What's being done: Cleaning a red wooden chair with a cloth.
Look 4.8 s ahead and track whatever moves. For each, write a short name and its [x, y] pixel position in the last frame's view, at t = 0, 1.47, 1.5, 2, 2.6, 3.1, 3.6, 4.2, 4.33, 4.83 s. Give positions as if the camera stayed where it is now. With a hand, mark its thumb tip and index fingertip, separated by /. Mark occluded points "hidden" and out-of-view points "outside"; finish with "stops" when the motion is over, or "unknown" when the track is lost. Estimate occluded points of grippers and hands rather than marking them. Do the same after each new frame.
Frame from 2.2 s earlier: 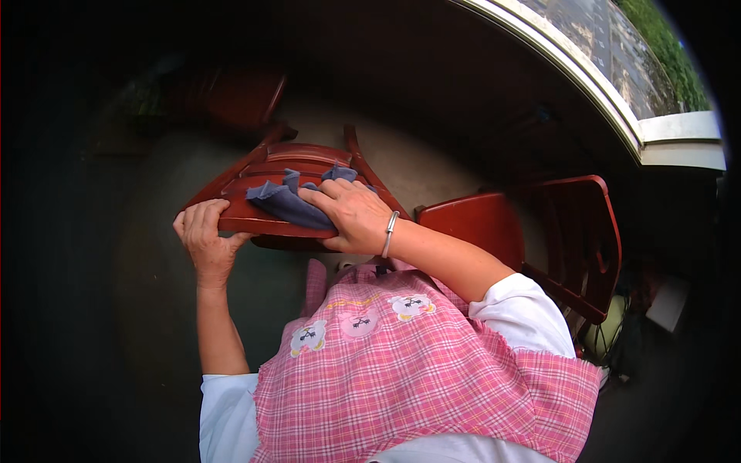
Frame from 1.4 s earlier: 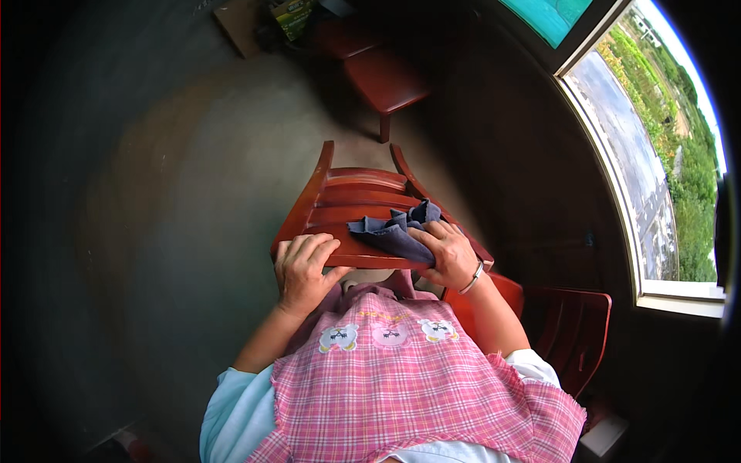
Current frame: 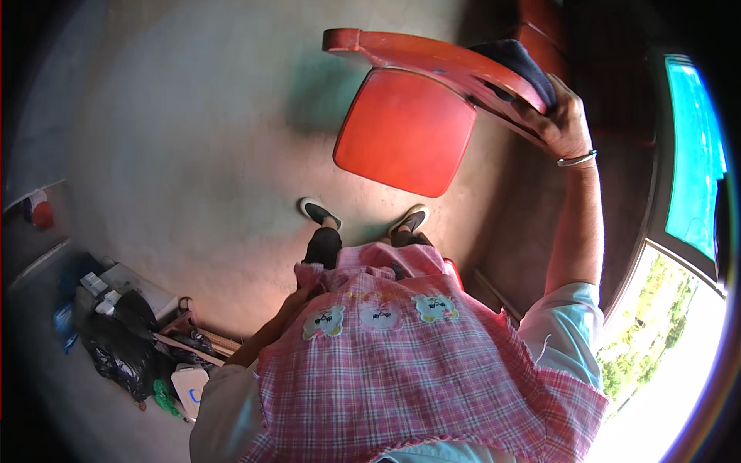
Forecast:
red wooden chair: [417, 93] [443, 114] [446, 113] [414, 82] [394, 64] [406, 74] [395, 57] [401, 77] [397, 75] [389, 67]
dark blue cloth: [515, 64] [442, 11] [448, 9] outside hidden hidden outside hidden hidden hidden
left hand: [329, 266]/[328, 264] [429, 32]/[433, 1] [428, 29]/outside outside outside outside outside outside outside outside
right hand: [523, 103]/[531, 86] [392, 298]/[391, 298] [407, 303]/[405, 303] [392, 341]/[392, 341] [401, 267]/[414, 278] [363, 325]/[377, 338] [388, 282]/[392, 293] [375, 320]/[383, 337] [402, 307]/[411, 324] [413, 323]/[420, 336]

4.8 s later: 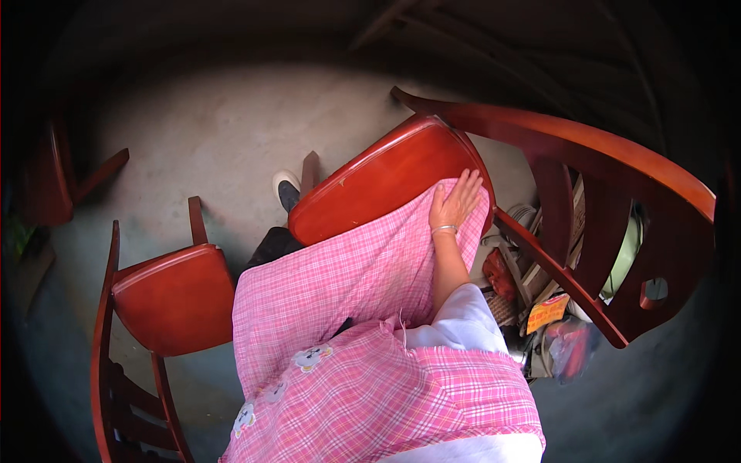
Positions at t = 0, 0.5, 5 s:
right hand: [435, 184]/[465, 167] [349, 255]/[361, 228] [279, 238]/[280, 230]

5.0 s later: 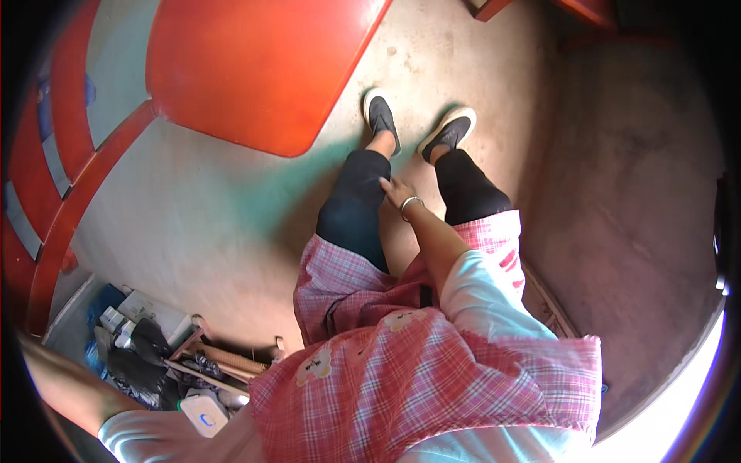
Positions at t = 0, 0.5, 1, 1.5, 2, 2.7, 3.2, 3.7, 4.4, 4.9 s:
red wooden chair: hidden hidden [180, 61] [58, 196] [122, 436] outside [257, 450] outside [299, 425] [237, 397]
dark blue cloth: hidden hidden hidden hidden hidden hidden hidden [456, 164] hidden [563, 207]
right hand: [383, 181]/[384, 178] [430, 226]/[439, 205] [339, 220]/[337, 190] [364, 78]/outside unknown

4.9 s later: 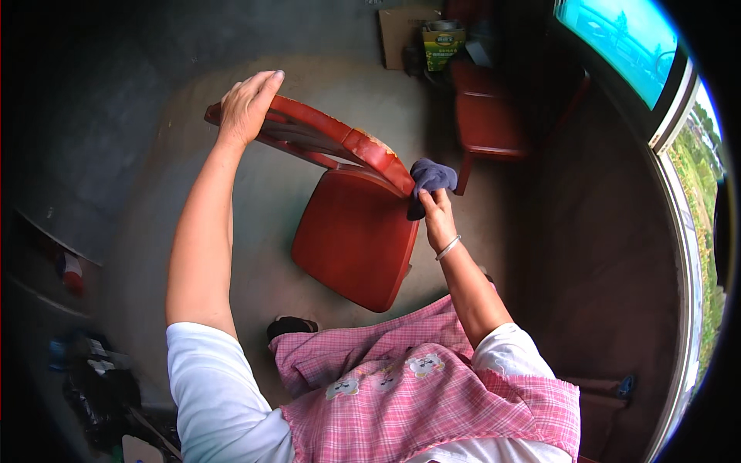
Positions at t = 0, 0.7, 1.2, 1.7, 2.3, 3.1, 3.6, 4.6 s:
red wooden chair: [345, 191] [340, 182] [328, 187] [358, 164] [363, 161] [359, 148] [351, 163] [340, 157]
dark blue cloth: [430, 182] [404, 205] [405, 186] [484, 118] [383, 92] [274, 117] [311, 124] [273, 148]
left hand: [277, 72]/[275, 75] [280, 74]/[277, 82] [250, 163]/[232, 134] [337, 120]/[302, 104] [291, 126]/[277, 111] [250, 78]/[268, 69] [308, 96]/[297, 73] [266, 98]/[262, 96]
right hand: [420, 187]/[418, 182] [401, 195]/[412, 174] [402, 169]/[405, 153] [465, 106]/[482, 75] [380, 92]/[355, 58] [281, 142]/[255, 117] [385, 48]/[401, 61] [384, 41]/[396, 55]

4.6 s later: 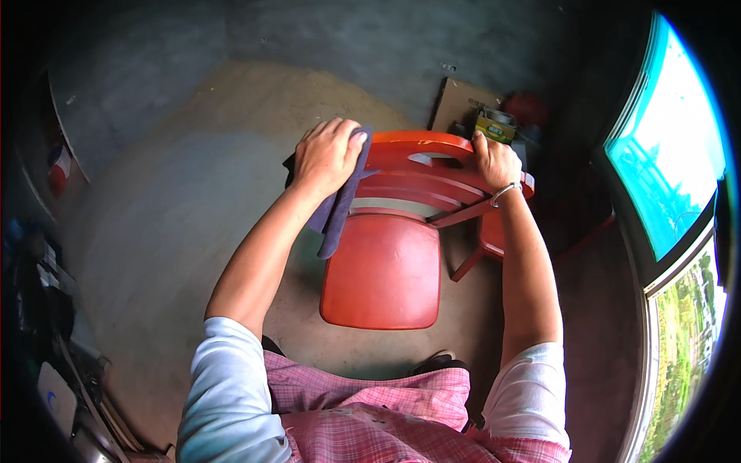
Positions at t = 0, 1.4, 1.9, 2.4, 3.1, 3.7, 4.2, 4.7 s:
red wooden chair: [388, 218] [391, 215] [403, 219] [407, 219] stops
dark blue cloth: [342, 185] [343, 171] [336, 189] [336, 168] [330, 160] [320, 226] [352, 208] [363, 202]
left hand: [359, 135]/[354, 129] [351, 145]/[320, 119] [338, 151]/[336, 126] [339, 160]/[330, 129] [339, 160]/[318, 128] [303, 165]/[325, 164] [321, 168]/[341, 162] [366, 183]/[359, 179]

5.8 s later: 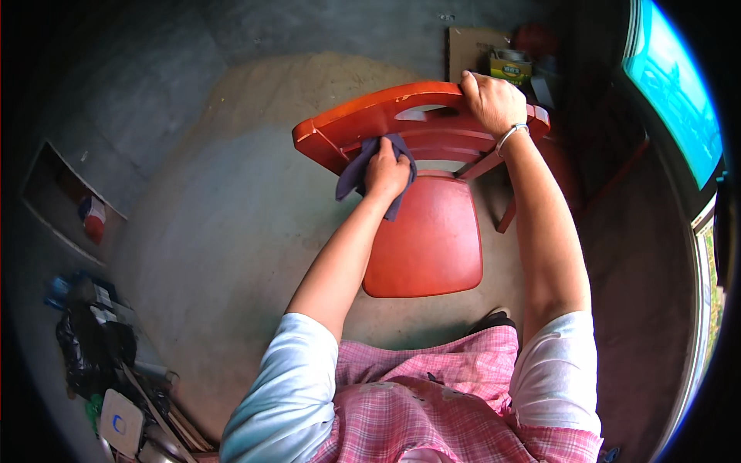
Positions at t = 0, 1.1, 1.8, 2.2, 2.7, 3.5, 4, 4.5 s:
red wooden chair: [423, 179] [427, 178] [422, 184] [428, 193] [426, 181] [439, 187] [439, 195] [452, 189]
dark blue cloth: [374, 168] [486, 191] [368, 172] [418, 144] [377, 162] [396, 121] [467, 154] [495, 120]
left hand: [401, 154]/[388, 140] [486, 161]/[483, 148] [367, 167]/[355, 149] [427, 139]/[416, 117] [370, 151]/[363, 128] [400, 97]/[378, 72] [405, 97]/[388, 77] [400, 103]/[384, 96]
right hand: [465, 73]/[471, 88] [465, 74]/[468, 89] [465, 73]/[470, 88] [468, 72]/[472, 89] [463, 72]/[466, 86] [406, 147]/[411, 110] [480, 144]/[490, 141] [450, 124]/[458, 83]

